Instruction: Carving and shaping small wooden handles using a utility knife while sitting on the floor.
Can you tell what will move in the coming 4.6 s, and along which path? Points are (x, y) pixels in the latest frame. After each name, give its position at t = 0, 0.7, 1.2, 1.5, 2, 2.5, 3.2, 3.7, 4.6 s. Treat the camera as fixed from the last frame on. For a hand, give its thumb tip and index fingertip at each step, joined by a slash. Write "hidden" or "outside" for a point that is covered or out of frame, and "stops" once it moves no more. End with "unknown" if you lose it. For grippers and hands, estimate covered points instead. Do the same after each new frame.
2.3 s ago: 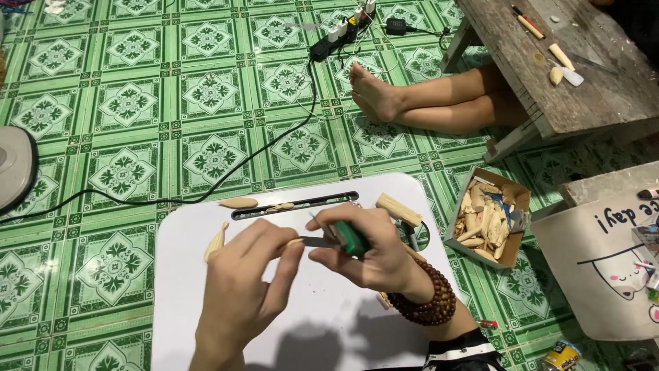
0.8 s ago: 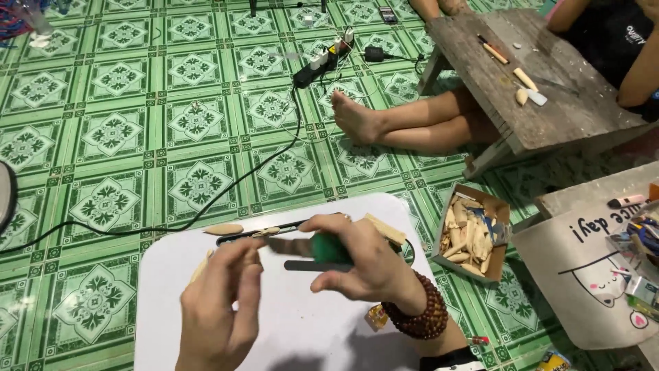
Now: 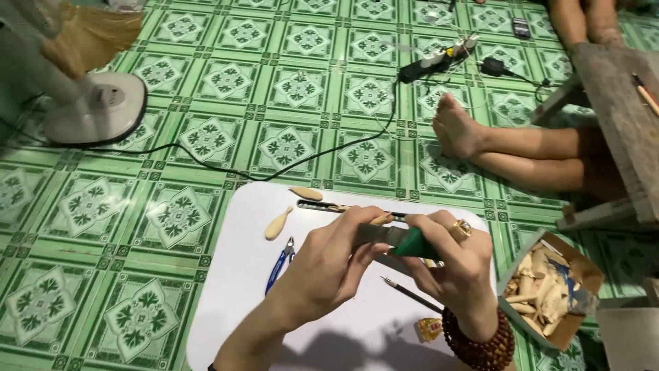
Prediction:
small partly carved wooden handle: (381, 220) (377, 220) (374, 223) (365, 228) (361, 232) (368, 224) (376, 222) (372, 217) (377, 209)
left hand: (378, 247)/(382, 214) (383, 246)/(377, 215) (381, 242)/(373, 222) (388, 260)/(369, 246) (381, 261)/(359, 244) (386, 253)/(365, 241) (388, 245)/(364, 236) (383, 240)/(371, 231) (380, 236)/(384, 201)
right hand: (393, 254)/(406, 220) (392, 249)/(404, 215) (394, 240)/(408, 214) (384, 248)/(399, 218) (382, 247)/(400, 217) (390, 245)/(403, 212) (392, 234)/(407, 204) (389, 236)/(402, 207) (388, 238)/(401, 206)

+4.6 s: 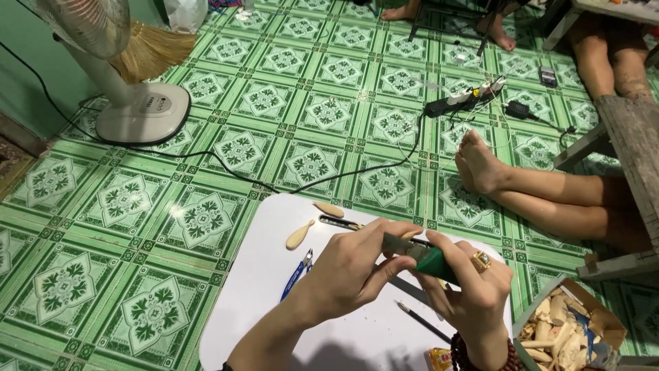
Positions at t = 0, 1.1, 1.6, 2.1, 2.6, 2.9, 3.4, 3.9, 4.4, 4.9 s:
green-handled utility knife: (430, 260) (462, 249) (440, 259) (466, 264) (436, 258) (462, 250) (434, 262) (466, 260) (454, 257) (442, 266)
small partly carved wooden handle: (409, 235) (397, 246) (404, 241) (411, 235) (412, 239) (412, 240) (408, 233) hidden hidden hidden
left hand: (410, 262)/(416, 229) (412, 257)/(406, 247) (409, 257)/(426, 227) (418, 264)/(423, 216) (412, 251)/(421, 230) (415, 249)/(421, 230) (407, 272)/(424, 217) (408, 251)/(414, 226) (403, 253)/(403, 233) (408, 262)/(413, 236)
right hand: (414, 265)/(430, 235) (442, 239)/(468, 222) (421, 258)/(442, 227) (446, 255)/(464, 232) (418, 252)/(443, 230) (438, 241)/(467, 222) (417, 266)/(430, 244) (441, 255)/(462, 236) (425, 257)/(446, 235) (421, 268)/(437, 237)

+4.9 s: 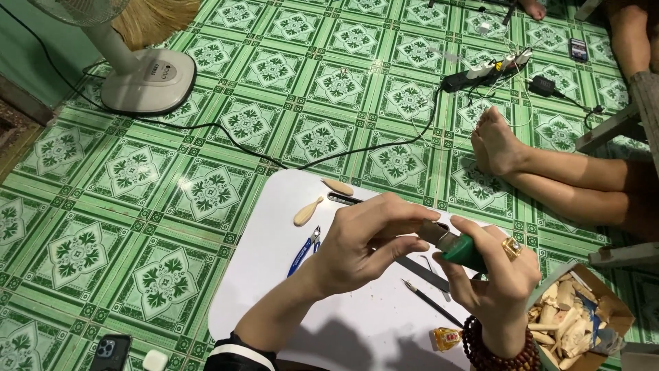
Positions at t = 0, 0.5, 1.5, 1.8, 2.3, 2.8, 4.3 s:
green-handled utility knife: (459, 249) (471, 245) (459, 255) (476, 245) (459, 251) (491, 240) (463, 252)
left hand: (425, 244)/(433, 217) (426, 244)/(431, 223) (424, 255)/(433, 228) (428, 244)/(433, 230) (411, 249)/(434, 219) (423, 245)/(430, 221) (419, 233)/(436, 204)
right hand: (437, 250)/(456, 218) (446, 249)/(471, 216) (438, 256)/(456, 225) (464, 241)/(486, 217) (436, 257)/(456, 221) (465, 231)/(491, 211) (431, 265)/(455, 215)

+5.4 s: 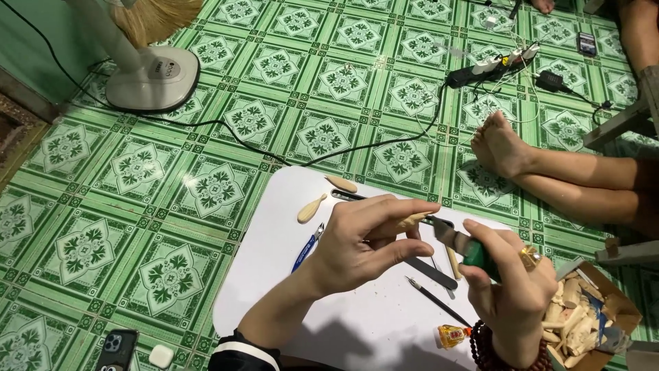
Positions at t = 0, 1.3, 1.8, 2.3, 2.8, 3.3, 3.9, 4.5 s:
green-handled utility knife: (470, 249) (458, 248) (493, 241) (461, 255) (468, 255) (473, 251) (472, 247) (458, 252)
small partly carved wooden handle: (414, 220) hidden (430, 227) (425, 239) (420, 250) (422, 227) (428, 231) (440, 229)
left hand: (427, 255)/(433, 209) (433, 245)/(446, 208) (433, 243)/(443, 217) (433, 257)/(437, 229) (432, 270)/(420, 264) (429, 250)/(435, 227) (434, 242)/(431, 230) (441, 249)/(448, 219)
right hand: (454, 259)/(469, 224) (438, 253)/(463, 221) (475, 241)/(501, 215) (441, 263)/(460, 229) (457, 260)/(473, 226) (458, 261)/(474, 223) (457, 248)/(481, 220) (443, 256)/(463, 224)

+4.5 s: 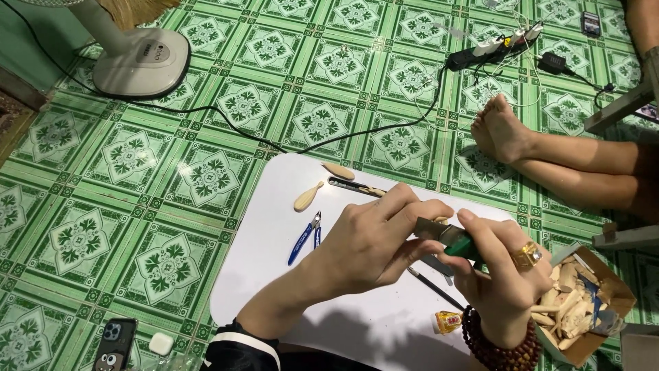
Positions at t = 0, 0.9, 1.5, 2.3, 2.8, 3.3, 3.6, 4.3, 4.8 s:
green-handled utility knife: (457, 242) (501, 229) (447, 237) (443, 227) (442, 226) (444, 232) (445, 232) (460, 230) (444, 230)
small partly carved wooden handle: (439, 220) (415, 204) (430, 217) (425, 210) (427, 204) (439, 216) (439, 217) (423, 218) (437, 208)
left hand: (440, 240)/(447, 209) (418, 216)/(430, 198) (429, 241)/(430, 213) (431, 240)/(418, 216) (434, 237)/(429, 205) (439, 241)/(439, 212) (439, 244)/(435, 220) (439, 235)/(422, 225) (436, 237)/(447, 193)
right hand: (442, 246)/(462, 213) (485, 233)/(505, 201) (438, 245)/(455, 215) (432, 233)/(456, 206) (430, 230)/(452, 207) (434, 234)/(461, 212) (435, 236)/(463, 213) (450, 231)/(475, 209) (431, 235)/(455, 209)

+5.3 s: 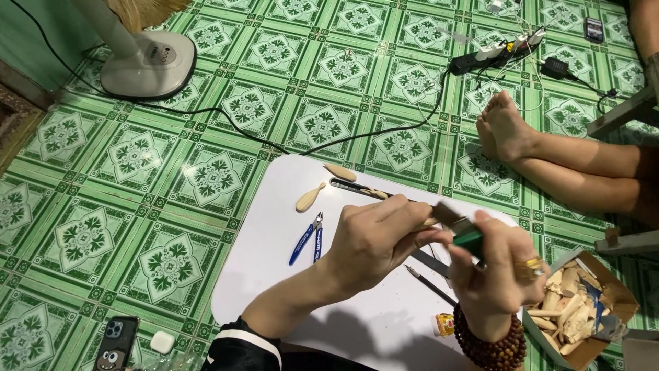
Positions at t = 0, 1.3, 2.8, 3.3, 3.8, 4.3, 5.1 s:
green-handled utility knife: (465, 234) (449, 242) (497, 225) (542, 258) (549, 257) (470, 245) (486, 237)
small partly carved wooden handle: (429, 222) (434, 230) (427, 210) (456, 238) (457, 223) (430, 209) (431, 218)
left hand: (444, 233)/(429, 222) (443, 258)/(420, 240) (425, 215)/(435, 221) (457, 246)/(468, 218) (445, 226)/(452, 207) (449, 233)/(445, 175) (447, 225)/(434, 206)
right hand: (457, 234)/(479, 213) (444, 245)/(463, 217) (478, 225)/(496, 199) (482, 251)/(492, 231) (495, 240)/(517, 214) (446, 254)/(464, 212) (482, 233)/(503, 210)

